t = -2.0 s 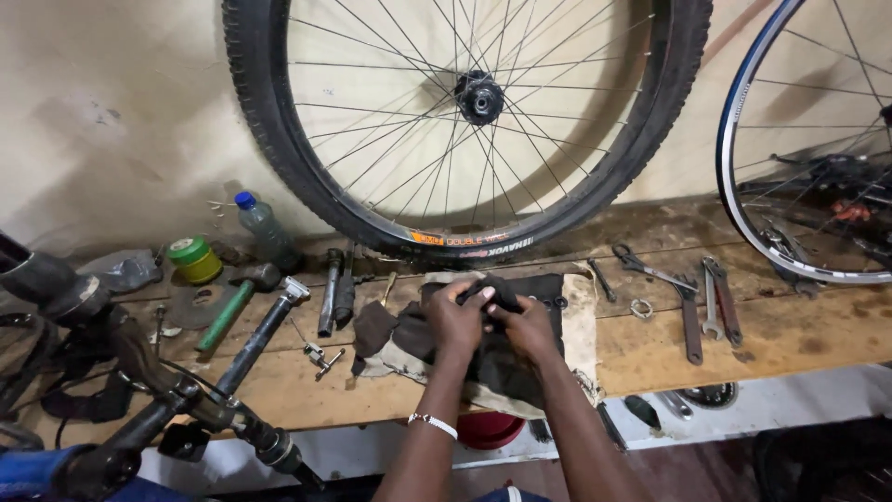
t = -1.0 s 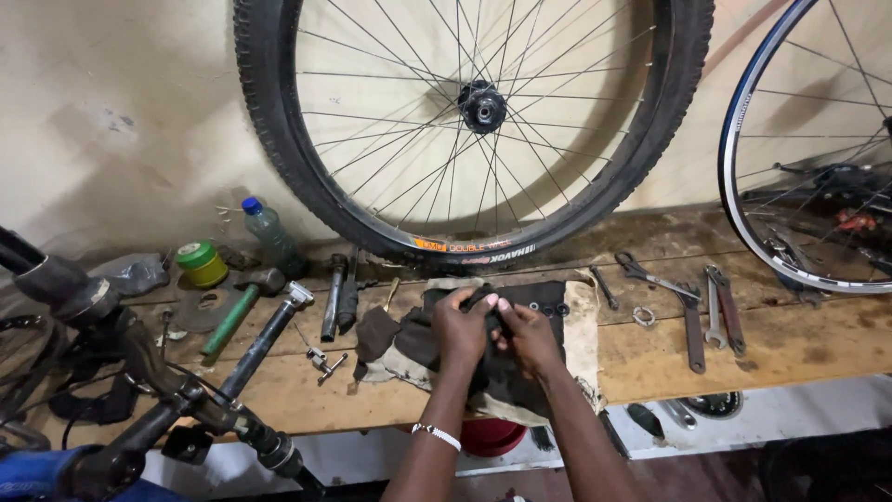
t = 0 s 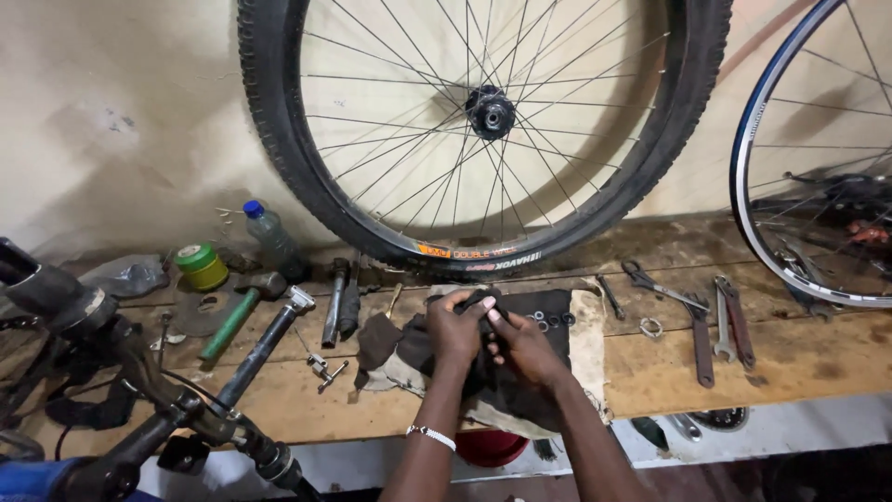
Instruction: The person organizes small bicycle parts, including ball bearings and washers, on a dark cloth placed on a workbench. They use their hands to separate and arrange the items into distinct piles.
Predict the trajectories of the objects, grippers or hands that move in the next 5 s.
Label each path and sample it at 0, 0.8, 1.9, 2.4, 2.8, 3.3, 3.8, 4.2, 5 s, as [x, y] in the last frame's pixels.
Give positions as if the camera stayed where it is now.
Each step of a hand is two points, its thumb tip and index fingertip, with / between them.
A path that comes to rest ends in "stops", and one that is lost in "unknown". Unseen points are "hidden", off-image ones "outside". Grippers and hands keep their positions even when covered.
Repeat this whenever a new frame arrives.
left hand: [489, 300]/[479, 292] [487, 297]/[478, 288] [485, 296]/[475, 286] [490, 302]/[482, 293] [490, 309]/[484, 300] [477, 309]/[470, 300] [490, 310]/[482, 303] [492, 318]/[484, 309] [503, 308]/[493, 299]
right hand: [488, 316]/[485, 325] [487, 313]/[487, 307] [480, 313]/[483, 328] [494, 315]/[493, 328] [484, 329]/[489, 318] [498, 318]/[499, 317] [504, 317]/[510, 319] stops

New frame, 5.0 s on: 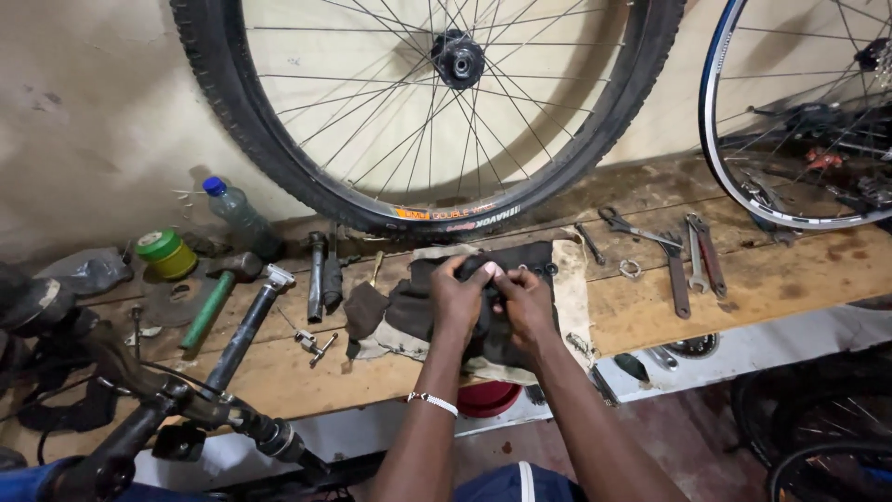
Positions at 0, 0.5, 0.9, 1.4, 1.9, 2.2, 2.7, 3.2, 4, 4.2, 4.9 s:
left hand: [490, 264]/[479, 258] [487, 262]/[475, 258] [487, 266]/[478, 261] [498, 268]/[489, 262] [488, 268]/[492, 272] [490, 289]/[479, 289] [474, 303]/[460, 300] [466, 284]/[455, 278] [467, 279]/[460, 277] [469, 274]/[456, 274] [468, 315]/[465, 326]
right hand: [497, 274]/[503, 279] [489, 282]/[495, 279] [492, 274]/[487, 272] [502, 278]/[497, 282] [493, 292]/[499, 293] [507, 297]/[506, 299] [540, 297]/[544, 294] [541, 296]/[554, 271] [502, 351]/[500, 315] [519, 334]/[511, 309] [524, 313]/[516, 296]

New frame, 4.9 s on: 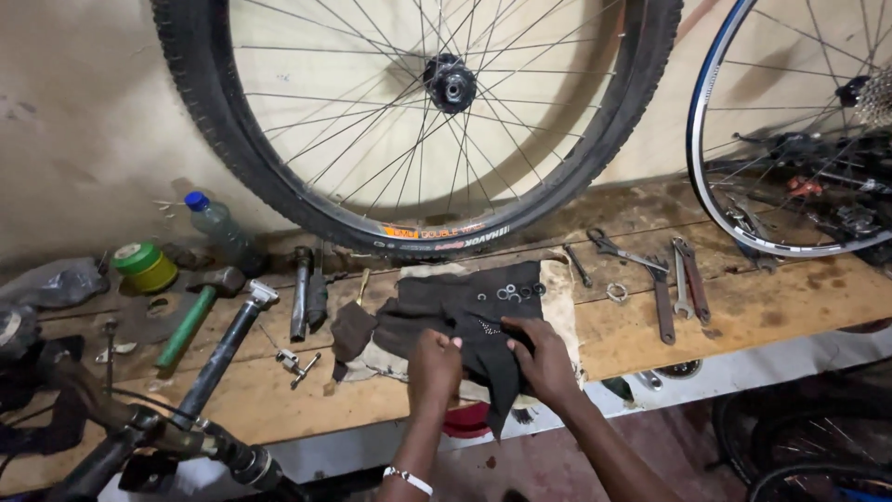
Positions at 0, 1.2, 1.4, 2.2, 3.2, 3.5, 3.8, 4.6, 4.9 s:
dark cloth: [478, 333] [487, 344] [490, 346] [498, 344] [490, 342] stops
left hand: [454, 339]/[451, 350] [494, 361]/[476, 320] [494, 364]/[477, 314] [493, 359]/[486, 312] stops
right hand: [511, 339]/[502, 320] [514, 348]/[501, 324] [519, 347]/[511, 325] [522, 354]/[512, 328] [507, 361]/[508, 334] [500, 361]/[501, 335] [508, 359]/[513, 333] [504, 363]/[501, 337] [506, 369]/[494, 340]

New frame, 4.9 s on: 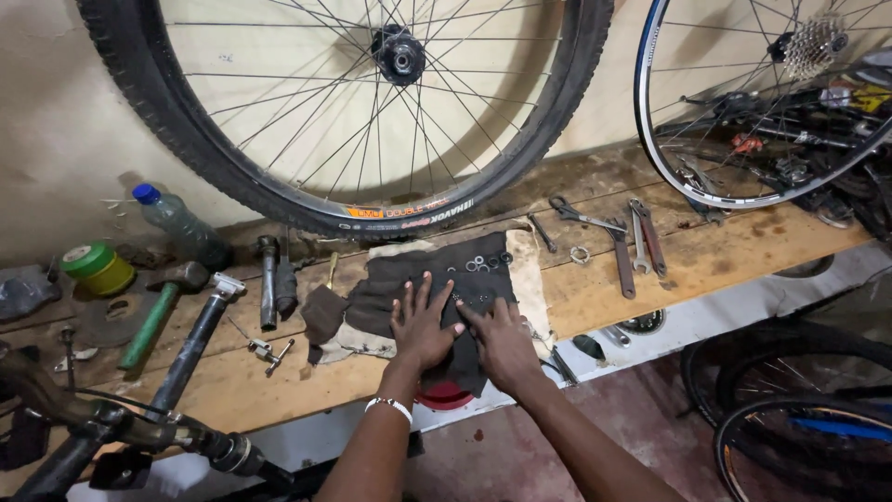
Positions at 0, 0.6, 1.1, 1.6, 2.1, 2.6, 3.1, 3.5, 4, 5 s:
right hand: [474, 334]/[462, 307] [475, 331]/[468, 308] [474, 328]/[461, 298] [487, 331]/[474, 305] [487, 334]/[475, 302] [487, 335]/[473, 305] [485, 327]/[482, 294] [485, 343]/[469, 305] stops

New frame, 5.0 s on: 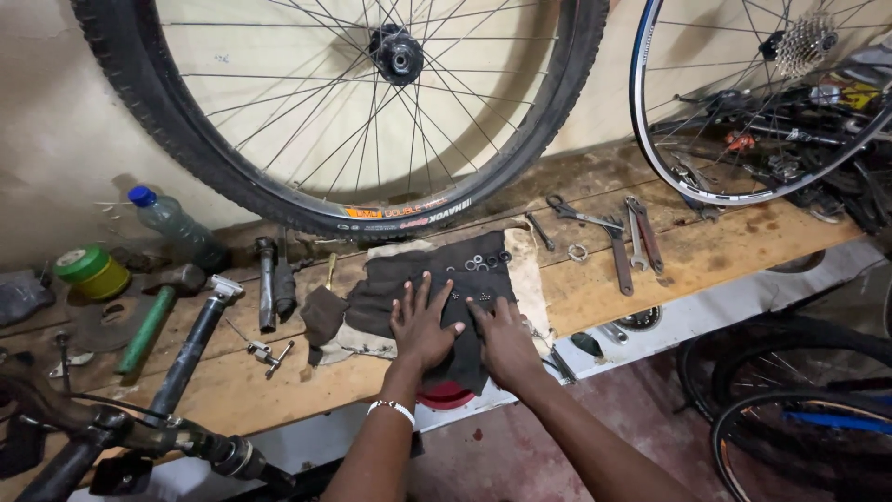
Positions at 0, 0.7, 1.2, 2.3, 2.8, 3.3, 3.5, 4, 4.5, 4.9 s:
right hand: [484, 343]/[469, 303] [484, 331]/[476, 298] [484, 337]/[463, 303] [479, 334]/[456, 296] [475, 330]/[465, 303] [478, 338]/[460, 304] [479, 335]/[461, 301] [472, 324]/[466, 301] [449, 326]/[435, 298] [451, 337]/[445, 307]

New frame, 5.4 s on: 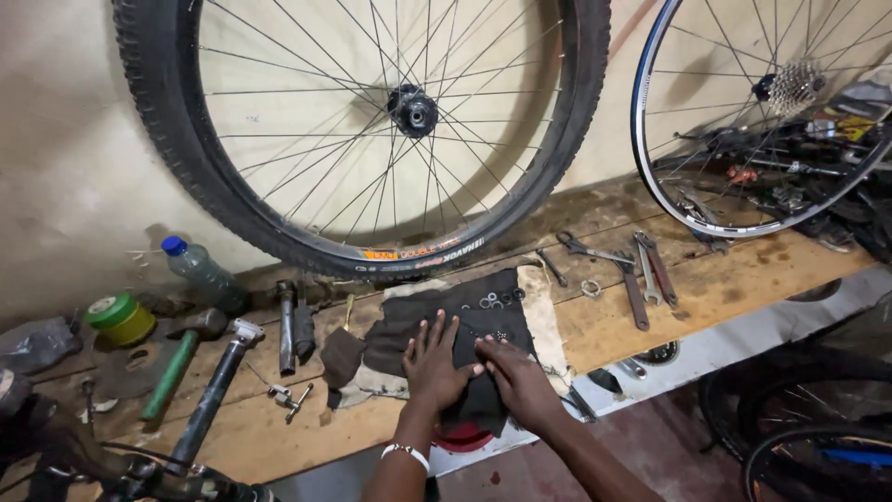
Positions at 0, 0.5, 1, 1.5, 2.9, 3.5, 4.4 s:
bunch of small ball bearings: [499, 335] [485, 338] [489, 339] [489, 338] [481, 330] stops
left hand: [481, 366]/[456, 318] [456, 370]/[437, 362] [458, 367]/[453, 377] [468, 359]/[443, 364] [474, 366]/[456, 362] [480, 371]/[456, 371] [472, 381]/[449, 379]
right hand: [489, 365]/[475, 343] [513, 329]/[508, 317] [524, 338]/[522, 333] [526, 342]/[522, 338] [517, 324]/[515, 323] [504, 332]/[513, 336] [493, 326]/[503, 328]

